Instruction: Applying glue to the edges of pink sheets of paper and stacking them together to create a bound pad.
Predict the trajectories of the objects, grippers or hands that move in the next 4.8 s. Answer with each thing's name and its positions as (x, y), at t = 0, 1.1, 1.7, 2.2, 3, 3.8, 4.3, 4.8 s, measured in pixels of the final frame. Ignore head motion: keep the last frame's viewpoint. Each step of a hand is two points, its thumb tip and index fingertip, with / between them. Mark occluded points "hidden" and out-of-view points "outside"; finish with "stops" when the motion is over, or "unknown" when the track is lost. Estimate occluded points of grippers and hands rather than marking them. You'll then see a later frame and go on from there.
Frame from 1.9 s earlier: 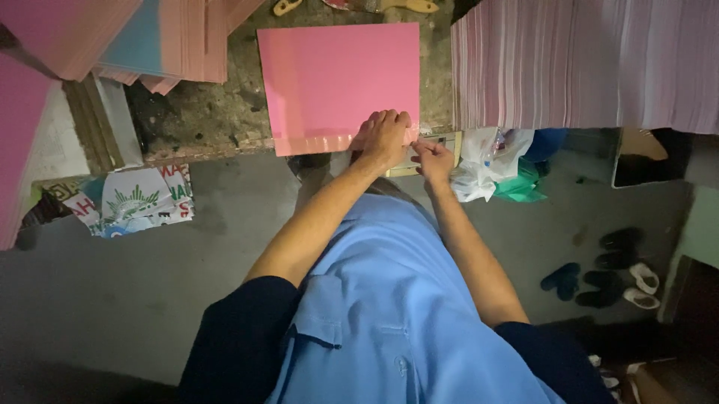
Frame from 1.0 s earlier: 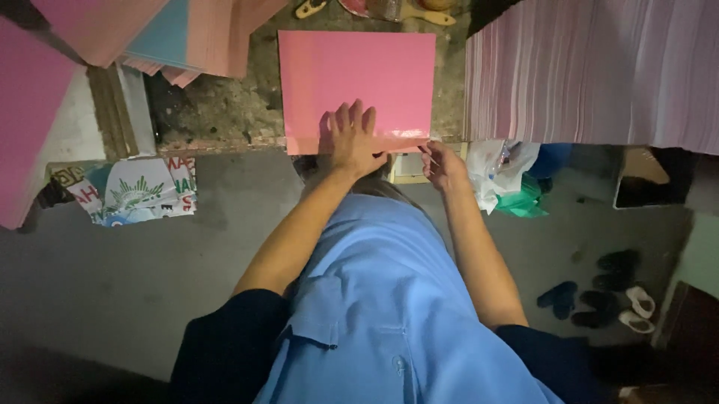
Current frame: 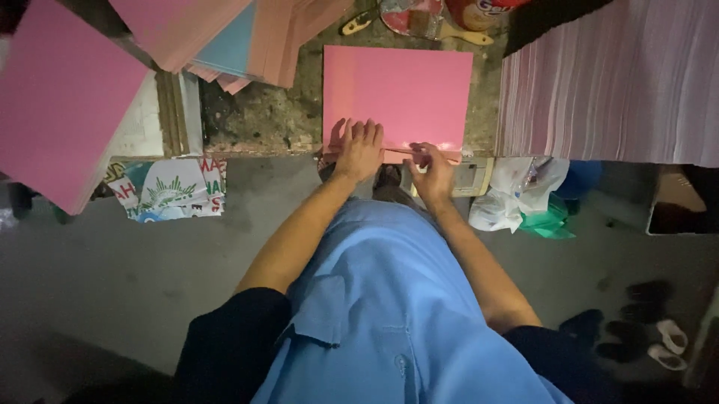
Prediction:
left hand: (384, 149)/(379, 125) (392, 146)/(380, 121) (390, 139)/(380, 120) (388, 138)/(380, 118) (452, 150)/(460, 115) (452, 156)/(461, 117) (458, 146)/(460, 117) (456, 135)/(459, 117)
right hand: (407, 159)/(414, 145) (394, 140)/(398, 136) (388, 135)/(398, 103) (396, 121)/(405, 95) (455, 142)/(457, 141) (460, 140)/(462, 138) (459, 139)/(462, 138) (459, 132)/(475, 124)

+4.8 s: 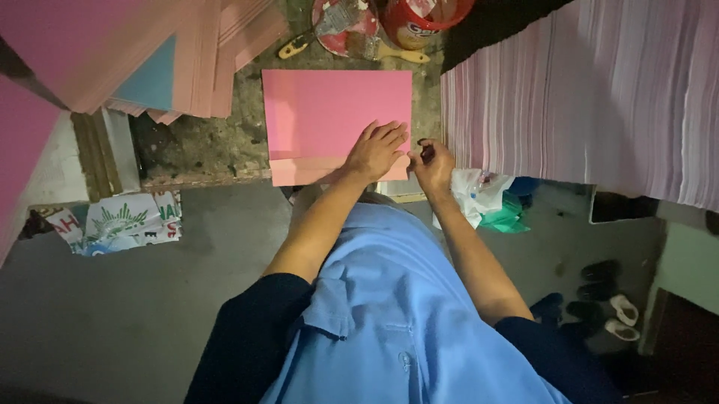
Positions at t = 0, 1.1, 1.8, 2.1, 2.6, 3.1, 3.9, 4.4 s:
left hand: (405, 154)/(407, 135) (393, 162)/(396, 122) (383, 163)/(393, 127) (381, 162)/(394, 128) (385, 161)/(392, 132) (378, 167)/(389, 130) (365, 154)/(374, 127) (359, 151)/(371, 126)
right hand: (407, 151)/(421, 143) (391, 157)/(397, 122) (392, 158)/(400, 119) (394, 159)/(400, 122) (393, 157)/(398, 122) (383, 153)/(396, 119) (374, 152)/(380, 123) (364, 151)/(369, 120)

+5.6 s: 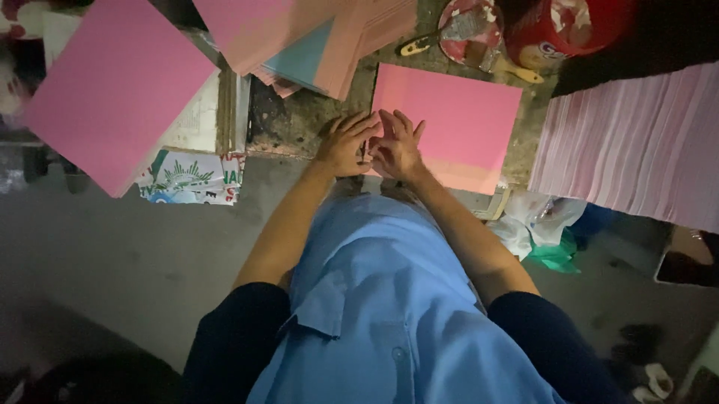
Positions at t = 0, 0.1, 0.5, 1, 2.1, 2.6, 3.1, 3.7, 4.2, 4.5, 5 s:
left hand: (370, 166)/(380, 129) (370, 167)/(380, 127) (372, 162)/(373, 132) (374, 151)/(377, 126) (380, 146)/(393, 123) (397, 154)/(393, 122) (391, 148)/(392, 120) (413, 159)/(395, 120) (404, 144)/(393, 120) (413, 150)/(393, 120) (430, 155)/(430, 122)
right hand: (370, 151)/(372, 149) (370, 152)/(373, 150) (368, 144)/(375, 136) (421, 147)/(439, 120) (426, 153)/(444, 119) (414, 164)/(436, 117) (416, 152)/(435, 115) (416, 145)/(440, 111) (418, 148)/(443, 112) (428, 143)/(440, 116) (438, 162)/(462, 125)

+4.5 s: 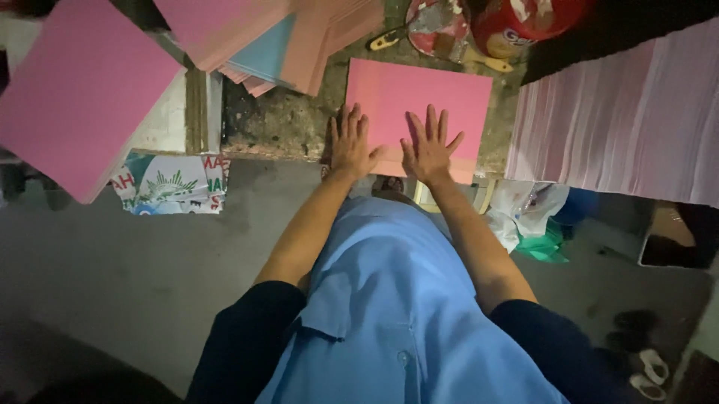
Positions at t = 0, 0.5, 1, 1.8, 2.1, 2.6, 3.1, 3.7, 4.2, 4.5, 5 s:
left hand: (387, 147)/(366, 118) (405, 151)/(402, 118) (402, 148)/(402, 118) (405, 159)/(410, 131) (402, 187)/(413, 158) (382, 182)/(383, 151) (373, 182)/(362, 148) (381, 185)/(374, 151) (387, 184)/(385, 150) (383, 182)/(382, 148) (396, 177)/(392, 145)
right hand: (401, 139)/(411, 112) (412, 157)/(432, 119) (431, 146)/(437, 120) (425, 173)/(445, 148) (432, 182)/(455, 154) (439, 180)/(469, 157) (435, 183)/(462, 158) (424, 183)/(445, 157) (410, 178)/(426, 152) (439, 178)/(461, 155) (418, 165)/(427, 164)

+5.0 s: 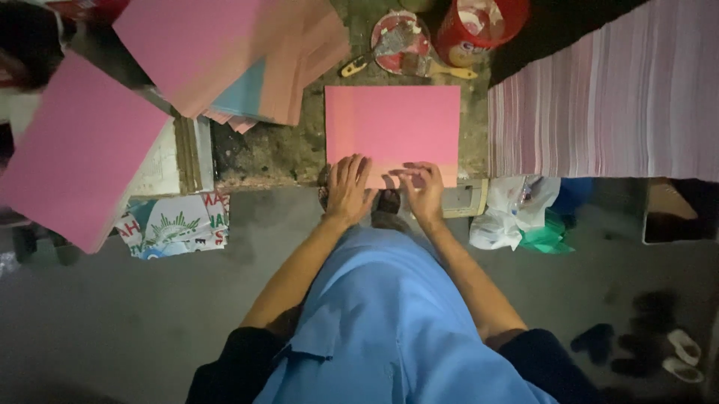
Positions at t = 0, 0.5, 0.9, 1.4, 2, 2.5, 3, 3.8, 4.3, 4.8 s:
left hand: (378, 188)/(370, 159) (370, 194)/(365, 166) (374, 193)/(370, 165) (409, 196)/(405, 172) (395, 177)/(400, 182) (394, 188)/(396, 178) (393, 186)/(389, 185) (393, 198)/(394, 189) (393, 210)/(389, 206) (404, 231)/(403, 223)
right hand: (398, 174)/(406, 172) (403, 174)/(405, 173) (397, 181)/(406, 181) (412, 174)/(404, 183) (436, 172)/(396, 192) (442, 171)/(390, 189) (447, 172)/(391, 192) (466, 172)/(394, 195) (453, 185)/(394, 209) (444, 215)/(412, 231)

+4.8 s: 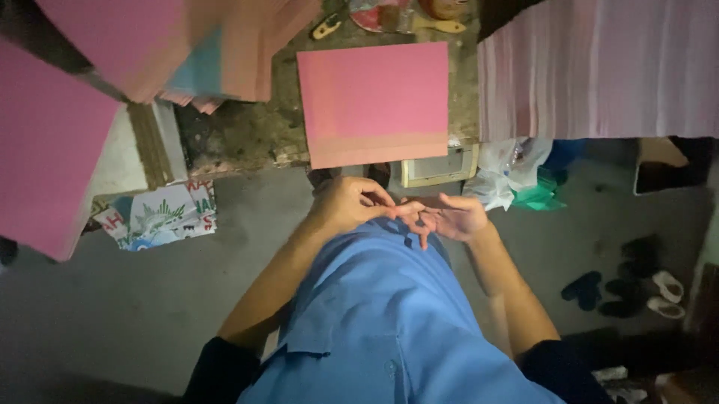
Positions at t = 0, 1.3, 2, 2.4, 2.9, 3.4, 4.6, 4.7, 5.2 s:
left hand: (394, 212)/(392, 203) (351, 175)/(333, 141) (408, 174)/(422, 148) (405, 157)/(410, 130) (393, 143)/(400, 132) (392, 143)/(396, 133) (395, 135)/(396, 133) stops
right hand: (435, 191)/(401, 211) (389, 173)/(395, 171) (428, 165)/(425, 176) (423, 152)/(424, 152) (423, 138)/(420, 140) (425, 134)/(421, 140) (465, 130)/(459, 130) (471, 127)/(456, 135) (448, 130)/(442, 135)

